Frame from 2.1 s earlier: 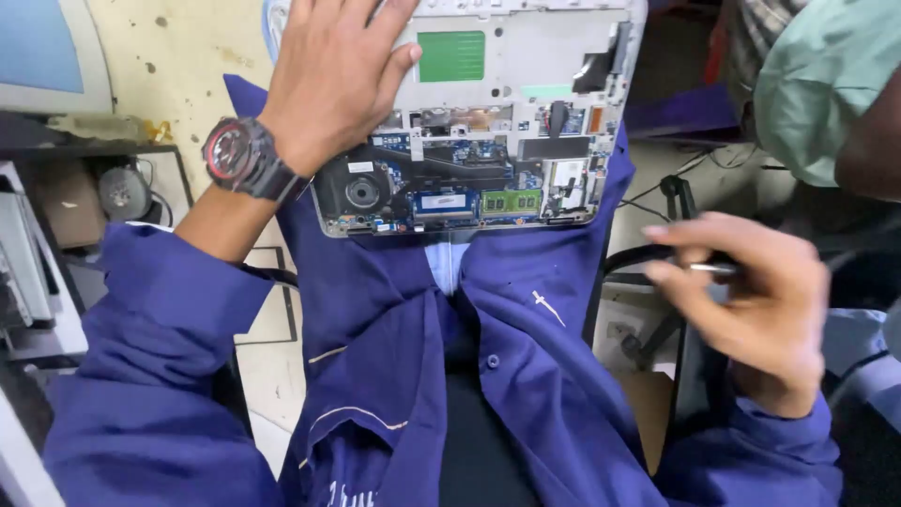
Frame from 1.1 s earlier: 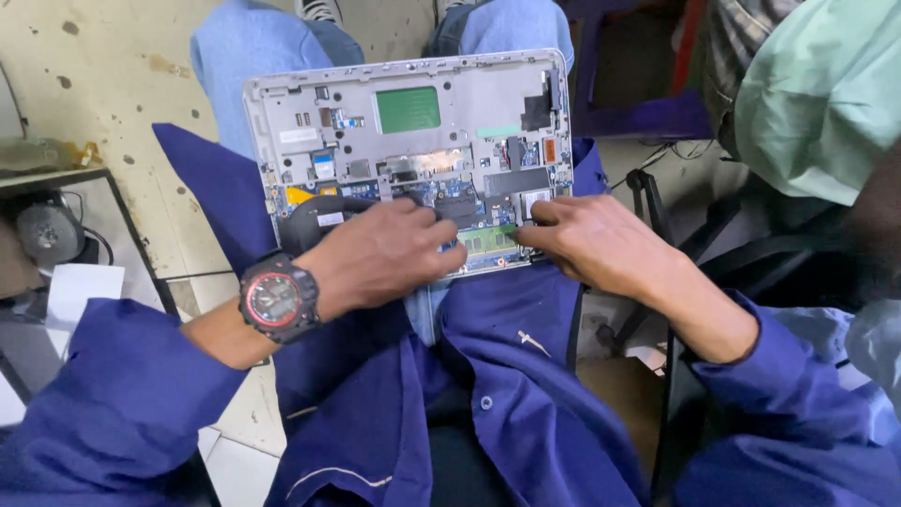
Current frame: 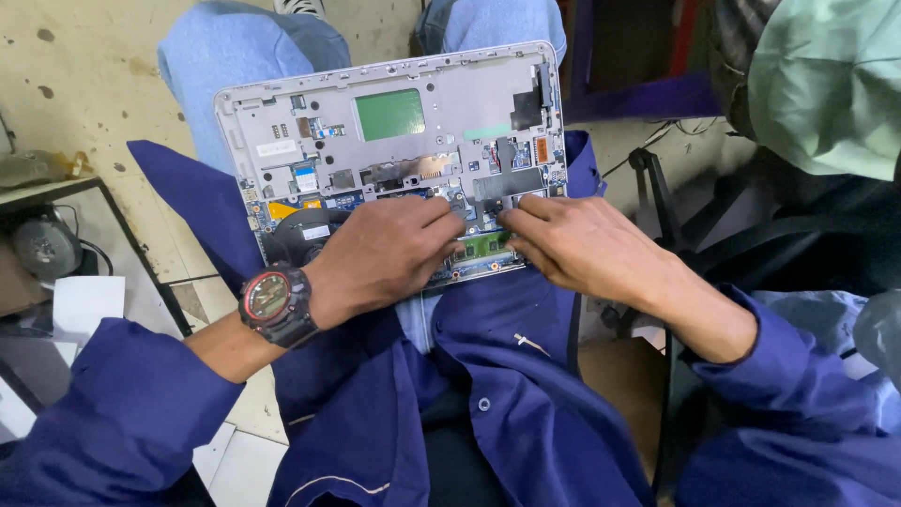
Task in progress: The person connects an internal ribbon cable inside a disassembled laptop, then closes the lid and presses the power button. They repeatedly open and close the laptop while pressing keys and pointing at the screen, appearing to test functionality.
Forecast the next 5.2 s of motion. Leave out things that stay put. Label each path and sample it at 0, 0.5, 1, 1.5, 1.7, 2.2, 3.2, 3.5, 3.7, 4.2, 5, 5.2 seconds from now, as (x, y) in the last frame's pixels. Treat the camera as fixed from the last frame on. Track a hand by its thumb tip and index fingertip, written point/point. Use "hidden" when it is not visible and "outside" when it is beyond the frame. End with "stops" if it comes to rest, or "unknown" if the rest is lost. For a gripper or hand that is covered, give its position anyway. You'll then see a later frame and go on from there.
green RAM stick: (481, 245) (482, 237) (426, 259) (421, 258) (421, 261) (419, 261) (419, 264) (420, 263) (420, 261) (437, 260) stops
black charger cable with barrel plug: hidden hidden (550, 210) (532, 212) stops
left hand: (457, 242)/(447, 243) (449, 231)/(444, 234) (371, 280)/(378, 266) (365, 264)/(376, 262) (365, 262)/(374, 267) (371, 255)/(375, 264) (352, 262)/(378, 262) (354, 261)/(377, 259) (358, 266)/(378, 257) (392, 275)/(387, 274) (380, 282)/(390, 279) (388, 277)/(390, 280)
right hand: (513, 238)/(524, 239) (507, 228)/(518, 228) (442, 250)/(452, 248) (429, 248)/(439, 251) (426, 249)/(438, 253) (427, 255)/(438, 253) (429, 258)/(439, 258) (429, 256)/(439, 255) (427, 260)/(438, 256) (438, 295)/(439, 262) (438, 294)/(449, 262) (436, 293)/(450, 264)

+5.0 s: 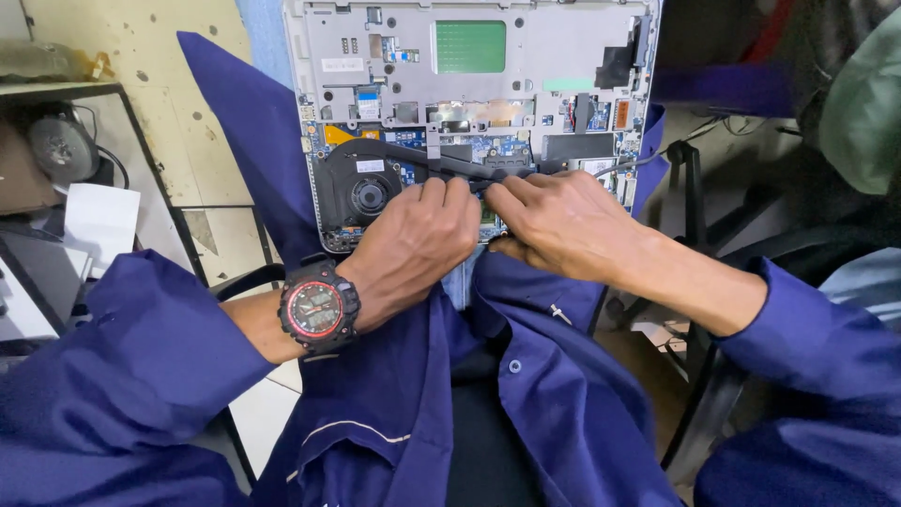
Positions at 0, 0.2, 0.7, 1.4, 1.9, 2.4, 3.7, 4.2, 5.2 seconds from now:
silver HP laptop: (469, 120) (469, 120) (469, 120) (469, 120) (469, 120) (469, 120) (479, 123) (484, 125) (547, 150)
green RAM stick: (487, 213) (486, 213) (489, 205) (478, 209) (468, 213) (469, 214) (469, 214) (469, 214) hidden
black charger cable with barrel plug: (614, 170) (612, 171) (611, 172) (656, 192) (682, 226) (789, 206) (707, 196) (714, 188) (729, 153)
left hand: (436, 225)/(449, 223) (447, 221)/(449, 225) (455, 224)/(443, 223) (527, 252)/(521, 226) (562, 287)/(552, 275) (521, 169)/(516, 108) outside (477, 3)/outside (627, 137)/(552, 102)
right hand: (493, 247)/(513, 215) (492, 246)/(514, 217) (497, 242)/(516, 228) (582, 258)/(524, 201) (603, 301)/(537, 240) (780, 227)/(775, 201) (703, 211)/(695, 197) (706, 200)/(698, 188) (724, 162)/(714, 154)

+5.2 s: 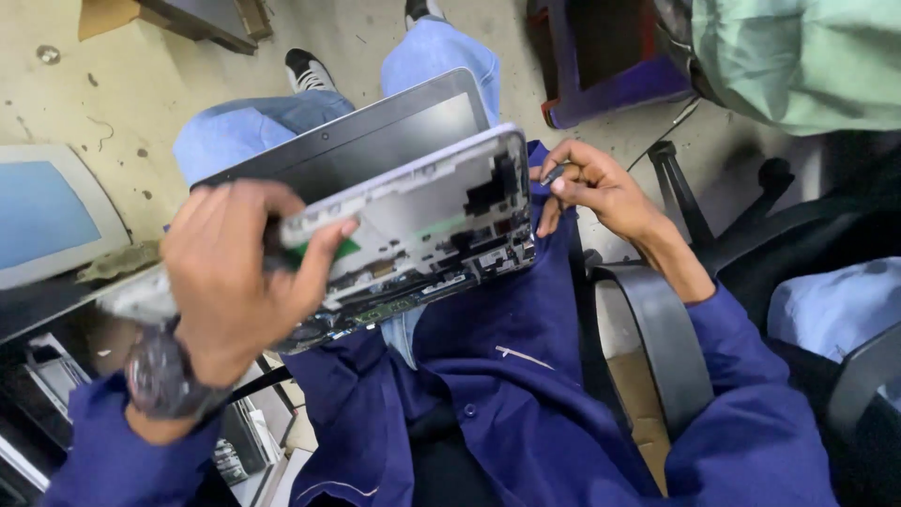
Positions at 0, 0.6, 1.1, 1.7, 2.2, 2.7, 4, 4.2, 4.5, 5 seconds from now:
silver HP laptop: (366, 232) (378, 250) (361, 250) (360, 256) (369, 263) (378, 264) (400, 294) (429, 311) (435, 315) (478, 317)
black charger cable with barrel plug: (553, 175) (563, 242) (537, 254) (538, 253) (556, 247) hidden (606, 293) stops
left hand: (344, 226)/(297, 217) (290, 379)/(237, 336) (162, 393)/(100, 356) (254, 386)/(221, 346) (269, 391)/(228, 348) (183, 432)/(162, 371) (225, 443)/(236, 381) (212, 462)/(260, 386) (239, 444)/(280, 387) (237, 441)/(281, 390)
right hand: (550, 184)/(545, 179) (591, 254)/(584, 240) (565, 266)/(564, 255) (557, 269)/(555, 256) (552, 269)/(553, 250) (618, 250)/(621, 217) (591, 300)/(587, 323) (579, 333)/(578, 354) (575, 338)/(583, 359) (663, 416)/(636, 382)

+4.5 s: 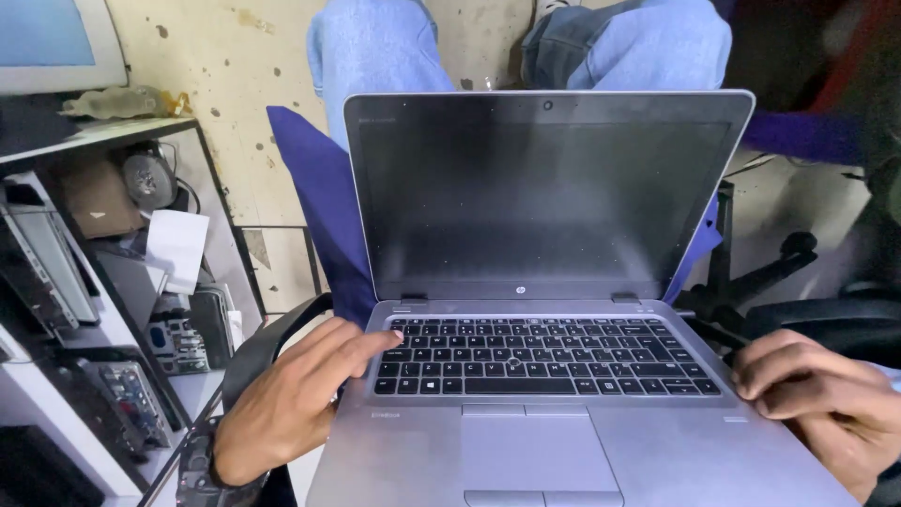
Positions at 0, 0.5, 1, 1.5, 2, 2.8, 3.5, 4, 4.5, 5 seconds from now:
left hand: (328, 389)/(397, 342) (326, 385)/(396, 346) (358, 347)/(397, 299) (368, 335)/(415, 288) (367, 336)/(417, 290) (386, 329)/(424, 305) (381, 320)/(412, 294) (386, 318)/(408, 293) (379, 325)/(413, 298) (378, 324)/(412, 298)
right hand: (772, 391)/(763, 411) (763, 466)/(747, 427) (738, 454)/(726, 438) (727, 449)/(720, 439) (733, 452)/(724, 437) (750, 442)/(729, 421) (741, 455)/(733, 437) stops

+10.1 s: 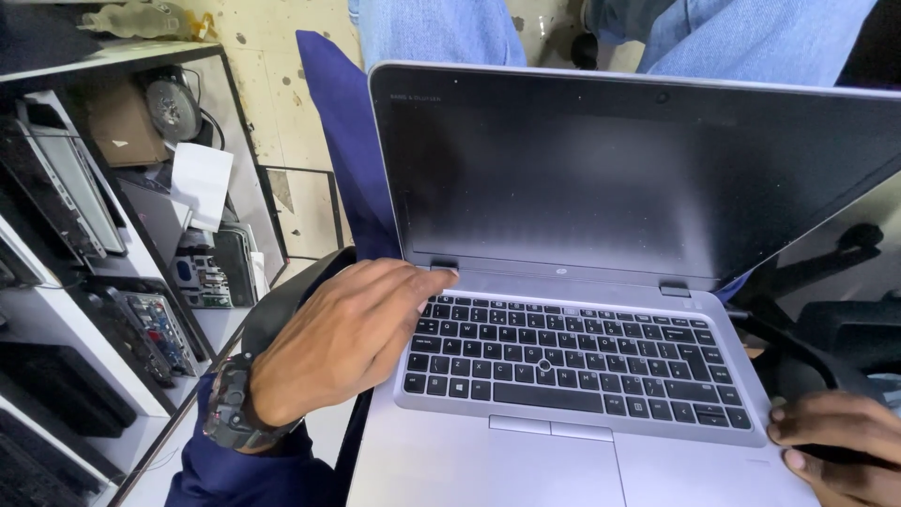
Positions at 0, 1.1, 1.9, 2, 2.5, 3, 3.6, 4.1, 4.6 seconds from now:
silver HP laptop: (574, 284) (561, 329) (570, 312) (569, 315) (564, 333) (548, 385) (581, 329) (584, 317) (585, 320)
left hand: (410, 304)/(447, 278) (380, 325)/(406, 295) (355, 325)/(368, 305) (356, 327)/(370, 304) (362, 356)/(384, 294) (366, 364)/(386, 295) (396, 347)/(385, 288) (399, 338)/(383, 277) (402, 338)/(387, 276)
right hand: (787, 482)/(781, 465) (844, 483)/(840, 437) (832, 398)/outside (831, 399)/outside (841, 457)/(894, 428) outside outside outside outside

